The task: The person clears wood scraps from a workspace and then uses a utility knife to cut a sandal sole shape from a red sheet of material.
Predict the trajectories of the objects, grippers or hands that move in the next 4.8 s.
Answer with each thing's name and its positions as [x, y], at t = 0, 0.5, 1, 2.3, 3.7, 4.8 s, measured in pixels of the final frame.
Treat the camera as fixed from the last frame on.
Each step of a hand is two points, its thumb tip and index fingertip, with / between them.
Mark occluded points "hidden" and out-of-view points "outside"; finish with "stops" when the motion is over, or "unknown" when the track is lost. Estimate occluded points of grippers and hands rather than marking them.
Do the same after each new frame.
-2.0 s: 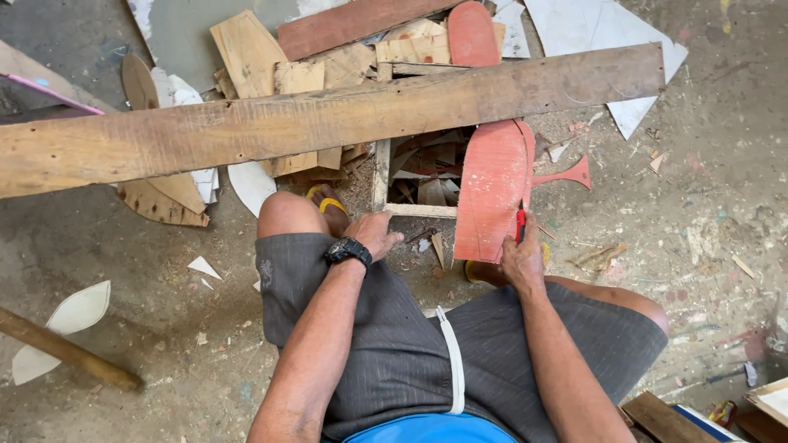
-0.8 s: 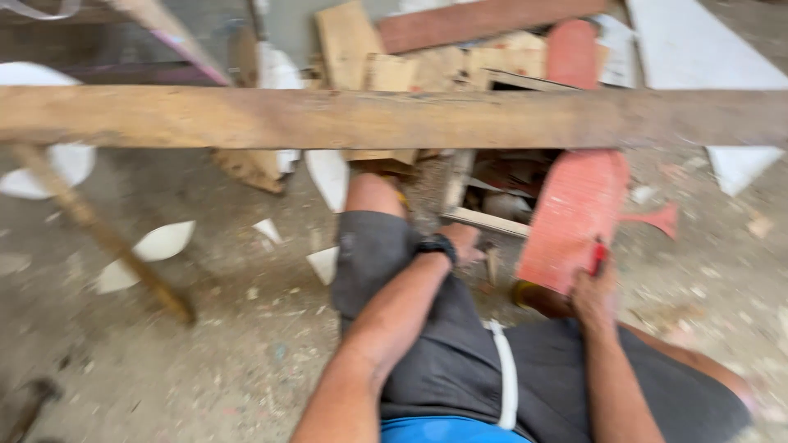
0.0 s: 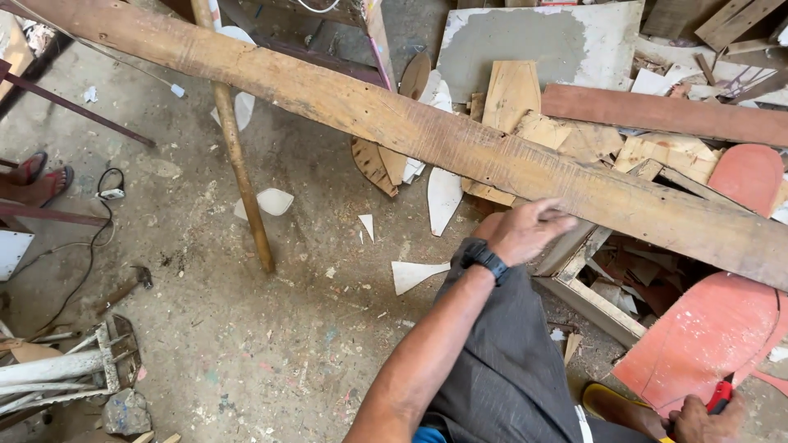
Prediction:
red-handled knife: [720, 395] [716, 389] [716, 391] [712, 385] [708, 386] [751, 367]
red sole-shaped sheet: [702, 338] [702, 338] [702, 338] [702, 338] [702, 338] [702, 309]
left hand: [574, 225]/[563, 198] [559, 231]/[556, 210] [560, 240]/[560, 221] [564, 247]/[566, 226] [626, 330]/[648, 297] [665, 357]/[723, 337]
right hand: [693, 400]/[734, 390] [693, 394]/[726, 383] [678, 390]/[716, 381] [689, 392]/[718, 375] [688, 388]/[721, 378] [735, 366]/[758, 355]

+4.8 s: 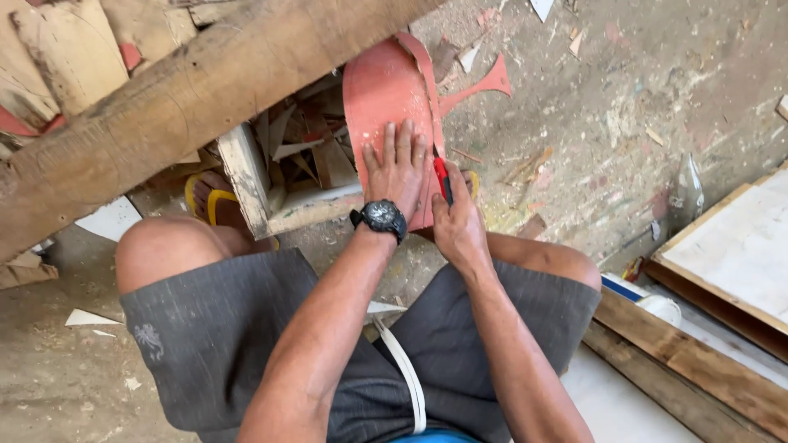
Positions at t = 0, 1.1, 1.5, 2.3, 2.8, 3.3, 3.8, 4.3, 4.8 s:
red-handled knife: [442, 177] [441, 187] [450, 239] [444, 177] [446, 197] [442, 194] [438, 189] [453, 249] [438, 199]
left hand: [407, 185]/[421, 137] [409, 183]/[421, 136] [414, 160]/[421, 133] [411, 172]/[427, 133] [407, 197]/[427, 135] [417, 160]/[429, 134] stops
right hand: [431, 193]/[440, 156] [433, 207]/[442, 170] [442, 268]/[453, 225] [435, 197]/[442, 159] [441, 213]/[448, 175] [433, 219]/[443, 179] [429, 210]/[436, 174] [450, 279]/[461, 239] [425, 220]/[435, 182]

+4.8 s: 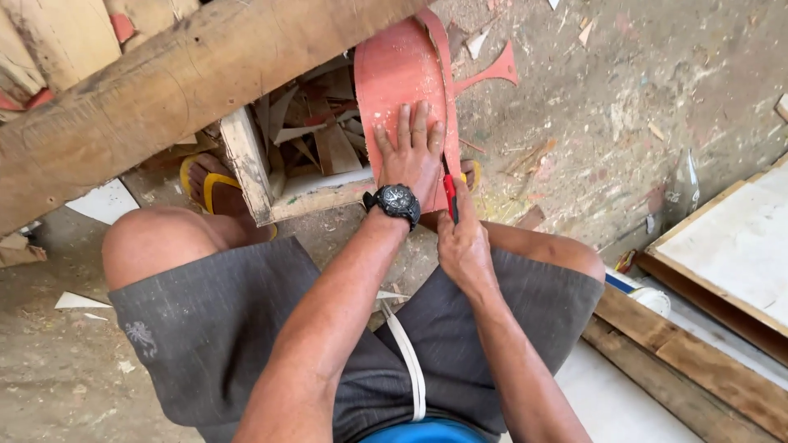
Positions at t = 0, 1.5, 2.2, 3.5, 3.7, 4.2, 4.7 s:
red-handled knife: [449, 191] [454, 182] [457, 198] [461, 216] [470, 245] [456, 215] [453, 194]
left hand: [426, 148]/[439, 124] [420, 182]/[436, 124] [420, 146]/[441, 111] stops
right hand: [436, 213]/[447, 173] [449, 207]/[453, 169] [454, 219]/[461, 181] [455, 242]/[461, 198] [467, 272]/[476, 233] [450, 243]/[458, 197] [446, 216]/[453, 176]

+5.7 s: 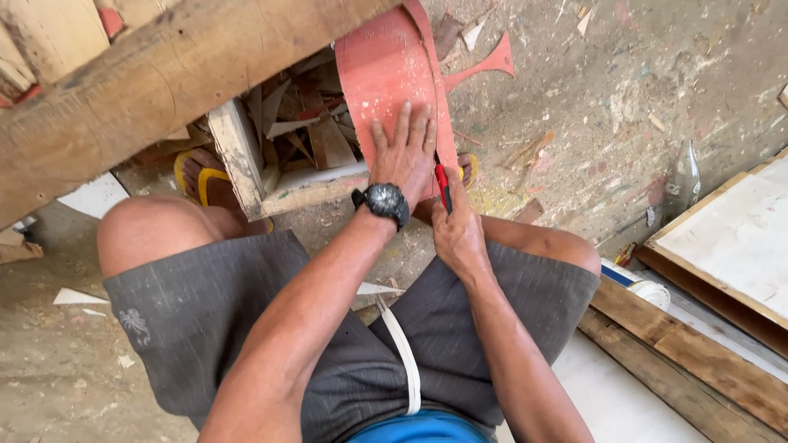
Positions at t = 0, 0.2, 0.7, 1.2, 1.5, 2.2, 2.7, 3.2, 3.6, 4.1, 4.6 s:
red-handled knife: [442, 181] [444, 177] [454, 219] [447, 176] [448, 167] [447, 181] [446, 174] [443, 164] [443, 168] [456, 233] [451, 215]
left hand: [415, 155]/[432, 121] [417, 149]/[432, 117] [409, 150]/[434, 114] [423, 149]/[435, 110] [420, 139]/[433, 106] [410, 143]/[429, 103] [416, 131]/[431, 105] [417, 137]/[431, 105] [420, 139]/[433, 105] [405, 140]/[431, 103] [417, 137]/[432, 103]
right hand: [431, 202]/[439, 163] [436, 195]/[443, 159] [448, 241]/[457, 199] [438, 203]/[446, 161] [439, 189]/[450, 147] [445, 205]/[448, 167] [446, 195]/[448, 158] [434, 183]/[442, 147] [434, 189]/[444, 151] [452, 263]/[463, 223] [445, 247]/[457, 202]

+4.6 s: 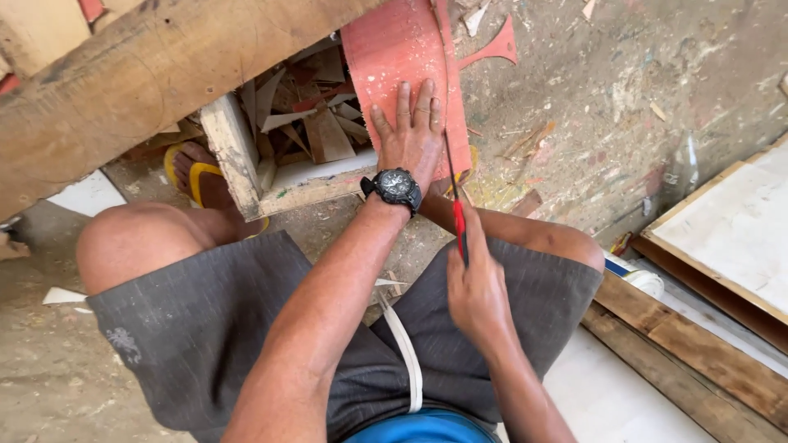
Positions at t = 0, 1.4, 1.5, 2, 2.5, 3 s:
red-handled knife: [459, 217] [453, 184] [460, 175] [465, 223] [454, 193] [474, 254]
right hand: [453, 250]/[465, 203] [450, 205]/[459, 171] [460, 199]/[465, 161] [463, 252]/[472, 210] [448, 221]/[456, 180] [474, 288]/[480, 243]

